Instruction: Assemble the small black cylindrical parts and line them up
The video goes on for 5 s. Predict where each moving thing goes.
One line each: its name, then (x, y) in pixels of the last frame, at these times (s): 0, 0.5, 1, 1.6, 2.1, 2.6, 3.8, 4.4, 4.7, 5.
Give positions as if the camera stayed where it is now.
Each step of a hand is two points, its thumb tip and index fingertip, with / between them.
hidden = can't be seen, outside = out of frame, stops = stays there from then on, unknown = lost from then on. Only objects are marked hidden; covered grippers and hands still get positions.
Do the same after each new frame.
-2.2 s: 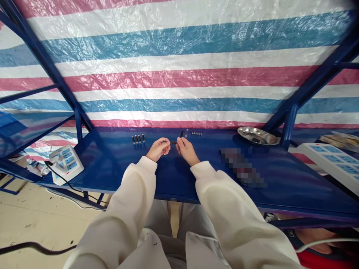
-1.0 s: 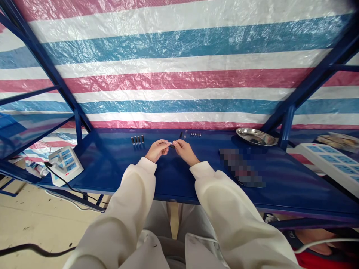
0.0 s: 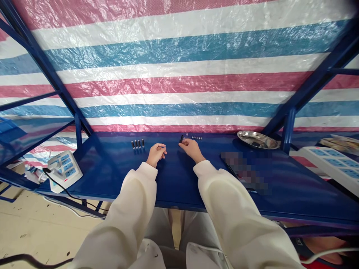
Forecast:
small black cylindrical part: (143, 143) (143, 143) (143, 143) (143, 143) (143, 143) hidden (166, 149) (170, 146) stops
left hand: (167, 148)/(166, 146) (170, 150)/(169, 149) (170, 150)/(170, 149) (170, 150)/(170, 149) (169, 150)/(169, 149) (153, 142)/(139, 135) (162, 138)/(163, 147) (170, 144)/(169, 144) (171, 146)/(169, 146) (170, 145)/(168, 147)
right hand: (179, 145)/(181, 146) (182, 142)/(183, 144) (182, 142)/(183, 144) (185, 144)/(184, 143) (185, 143)/(186, 144) (186, 144)/(188, 142) (177, 145)/(176, 151) stops

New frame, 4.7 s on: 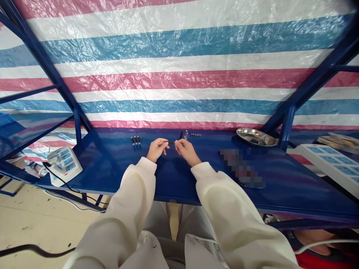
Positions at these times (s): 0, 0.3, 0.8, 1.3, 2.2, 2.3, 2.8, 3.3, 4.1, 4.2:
small black cylindrical part: (171, 142) (171, 143) (170, 143) (168, 143) (168, 144) (169, 144) (180, 140) stops
clear plastic cap: hidden hidden hidden (173, 143) (174, 138) (172, 142) hidden hidden (186, 140) (186, 140)
left hand: (170, 142)/(168, 142) (169, 142)/(168, 144) (168, 139)/(163, 148) unknown
right hand: (175, 140)/(177, 146) (175, 140)/(177, 146) (174, 140)/(177, 146) (174, 142)/(176, 144) (177, 143)/(175, 142) (174, 145)/(173, 145) (179, 143)/(179, 144) (181, 142)/(181, 142) (186, 142)/(186, 143) (186, 142)/(186, 143)

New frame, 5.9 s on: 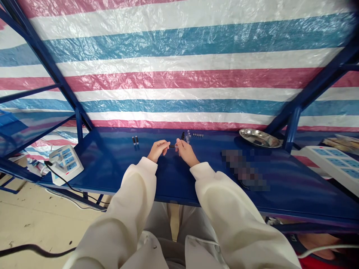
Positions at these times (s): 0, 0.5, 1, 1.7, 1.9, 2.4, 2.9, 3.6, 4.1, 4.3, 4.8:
small black cylindrical part: (171, 146) (173, 145) (173, 146) (171, 145) (169, 145) (166, 145) (169, 148) (182, 141) stops
clear plastic cap: hidden hidden hidden hidden (173, 144) (171, 145) (172, 146) (182, 143) (188, 142) stops
left hand: (171, 142)/(168, 148) (174, 144)/(172, 143) (172, 142)/(168, 151) (170, 139)/(163, 150) (168, 138)/(162, 149) (166, 137)/(160, 148) (173, 141)/(163, 150) (168, 141)/(164, 149) stops
right hand: (177, 139)/(176, 149) (178, 138)/(178, 150) (178, 138)/(179, 151) (176, 140)/(177, 149) (174, 141)/(175, 147) (174, 147)/(172, 146) (169, 148)/(172, 151) (183, 144)/(183, 146) (185, 144)/(185, 144) (188, 144)/(188, 144) (187, 145)/(188, 146)

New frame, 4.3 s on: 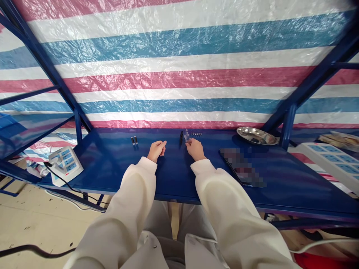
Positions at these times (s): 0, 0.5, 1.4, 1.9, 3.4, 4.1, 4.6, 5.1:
small black cylindrical part: (136, 140) (136, 140) (135, 138) (136, 138) (165, 142) (169, 148) (181, 143) (181, 143)
clear plastic cap: hidden hidden hidden hidden (169, 145) hidden hidden (185, 144)
left hand: (167, 141)/(163, 149) (165, 139)/(164, 147) (136, 140)/(136, 136) (137, 139)/(138, 137) (164, 138)/(163, 137) (170, 141)/(169, 143) (167, 140)/(165, 142) (167, 141)/(166, 142)
right hand: (187, 144)/(187, 144) (186, 144)/(187, 145) (184, 141)/(185, 146) (184, 141)/(185, 146) (168, 147)/(169, 148) (169, 150)/(172, 152) (182, 146)/(182, 147) (185, 147)/(184, 147)

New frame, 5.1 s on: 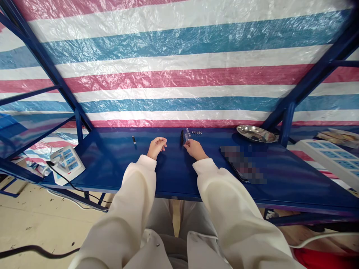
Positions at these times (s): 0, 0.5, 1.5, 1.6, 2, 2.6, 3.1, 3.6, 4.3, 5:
small black cylindrical part: (134, 140) (134, 139) (139, 135) (140, 136) (165, 142) (169, 142) (164, 139) (166, 140) (182, 147) (182, 146)
clear plastic cap: hidden hidden hidden hidden hidden (173, 142) (171, 140) (177, 144) (190, 145) (189, 146)
left hand: (168, 139)/(167, 141) (142, 136)/(128, 137) (143, 134)/(143, 136) (145, 132)/(147, 136) (170, 143)/(171, 140) (167, 139)/(166, 141) (165, 136)/(163, 142) (171, 139)/(168, 140) (187, 149)/(182, 150) (182, 148)/(184, 142)
right hand: (185, 145)/(185, 145) (187, 144)/(188, 146) (189, 146)/(189, 149) (188, 144)/(188, 149) (172, 144)/(173, 146) (174, 142)/(174, 147) (173, 142)/(173, 144) (181, 150)/(181, 150) (188, 148)/(189, 149) (187, 149)/(189, 148)

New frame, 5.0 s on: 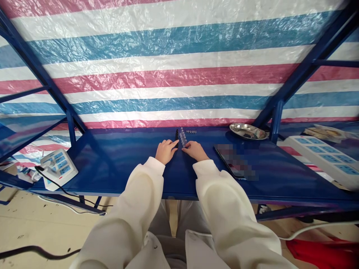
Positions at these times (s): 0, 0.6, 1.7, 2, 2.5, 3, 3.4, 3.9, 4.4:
small black cylindrical part: (177, 146) (173, 142) (171, 142) (169, 141) (131, 140) stops
clear plastic cap: (185, 146) (180, 146) (177, 144) (174, 143) (177, 141) (181, 135) hidden hidden hidden
left hand: (177, 148)/(179, 142) (174, 141)/(175, 139) (175, 143)/(173, 137) (173, 142)/(172, 140) (133, 142)/(132, 141) (132, 144)/(132, 143) (135, 143)/(124, 135) (171, 150)/(175, 141) (175, 144)/(178, 142)
right hand: (182, 149)/(185, 148) (181, 149)/(181, 149) (175, 146)/(176, 148) (173, 146)/(172, 144) (176, 144)/(173, 143) (183, 139)/(181, 138) (188, 145)/(189, 140) (183, 146)/(185, 144) (182, 145)/(184, 144)

